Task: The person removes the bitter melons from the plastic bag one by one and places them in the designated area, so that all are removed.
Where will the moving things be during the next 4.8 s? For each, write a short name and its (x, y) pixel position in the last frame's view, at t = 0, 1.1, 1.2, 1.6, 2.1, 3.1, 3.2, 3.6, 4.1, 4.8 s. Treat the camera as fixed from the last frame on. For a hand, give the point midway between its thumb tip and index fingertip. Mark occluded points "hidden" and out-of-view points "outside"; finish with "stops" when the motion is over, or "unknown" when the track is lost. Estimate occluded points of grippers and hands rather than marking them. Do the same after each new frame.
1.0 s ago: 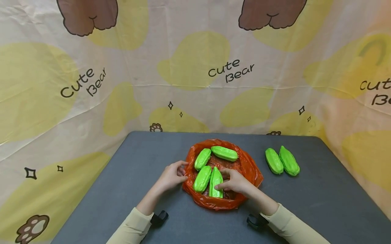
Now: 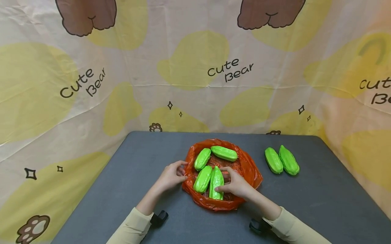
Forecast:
green bitter melon: (217, 184) (225, 178) (226, 178) (232, 173) (238, 169) (253, 165) (254, 165) (260, 163) (267, 162) (279, 160)
right hand: (215, 179) (224, 171) (225, 170) (230, 165) (237, 161) (252, 157) (254, 156) (260, 155) (267, 155) (280, 153)

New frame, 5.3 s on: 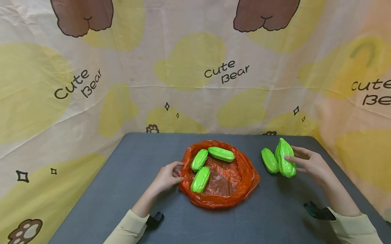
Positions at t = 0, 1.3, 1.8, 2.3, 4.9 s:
green bitter melon: (286, 159) (303, 160) (305, 162) (304, 162) hidden
right hand: (286, 152) (304, 155) (306, 157) (306, 157) unknown

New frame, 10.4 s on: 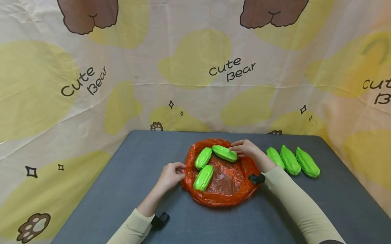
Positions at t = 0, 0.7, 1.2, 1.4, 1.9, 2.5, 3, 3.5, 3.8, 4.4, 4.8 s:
green bitter melon: (225, 153) (223, 156) (222, 156) (222, 156) (225, 157) (225, 156) (225, 155) (227, 156) (231, 157) (241, 159) (248, 161)
right hand: (228, 147) (224, 153) (222, 155) (222, 155) (225, 156) (225, 156) (225, 156) (228, 156) (231, 158) (242, 159) (249, 161)

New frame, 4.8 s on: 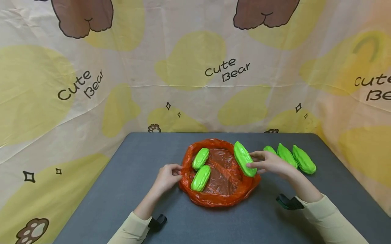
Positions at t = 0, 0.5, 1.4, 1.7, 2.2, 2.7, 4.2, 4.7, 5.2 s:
green bitter melon: (245, 159) (254, 163) (267, 172) (270, 175) (278, 184) (282, 188) stops
right hand: (245, 160) (255, 164) (269, 173) (273, 177) (281, 184) (285, 188) (287, 187) (292, 179) (286, 172)

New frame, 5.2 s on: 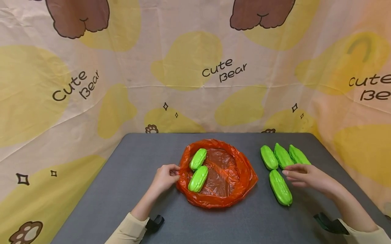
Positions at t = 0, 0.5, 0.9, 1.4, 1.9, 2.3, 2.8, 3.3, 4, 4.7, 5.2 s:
right hand: (283, 171) (270, 166) (257, 163) (245, 159) (232, 158) (221, 159) (211, 166) (206, 171) (202, 173) (197, 174) (196, 176)

